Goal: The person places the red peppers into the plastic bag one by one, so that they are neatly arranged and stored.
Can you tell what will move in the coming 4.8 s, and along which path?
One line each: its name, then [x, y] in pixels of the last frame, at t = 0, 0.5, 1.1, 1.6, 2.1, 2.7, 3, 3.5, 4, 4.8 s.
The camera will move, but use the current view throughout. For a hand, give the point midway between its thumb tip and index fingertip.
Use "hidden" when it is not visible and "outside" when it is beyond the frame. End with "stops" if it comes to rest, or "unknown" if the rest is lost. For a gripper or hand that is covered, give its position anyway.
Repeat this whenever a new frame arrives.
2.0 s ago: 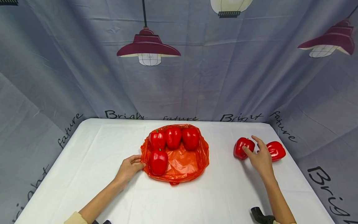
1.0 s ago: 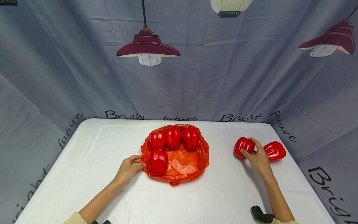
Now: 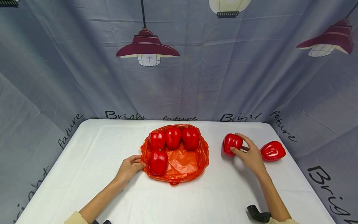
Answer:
red bell pepper: [232, 144] [215, 144] [190, 153] [180, 158] [177, 159] stops
right hand: [239, 140] [222, 140] [196, 149] [185, 154] [182, 155] [180, 155] [180, 154] [180, 153] [184, 153] [223, 141]

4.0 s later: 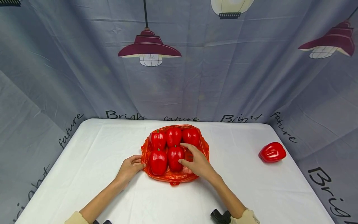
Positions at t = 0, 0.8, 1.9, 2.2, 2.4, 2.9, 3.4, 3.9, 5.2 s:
red bell pepper: [272, 152] [272, 152] [272, 152] [272, 152] [272, 152] [273, 153] [272, 152] [264, 149] [208, 148]
right hand: [185, 153] [223, 142] [281, 145] [287, 147] [287, 148] [285, 149] [284, 148] [271, 144] [214, 145]

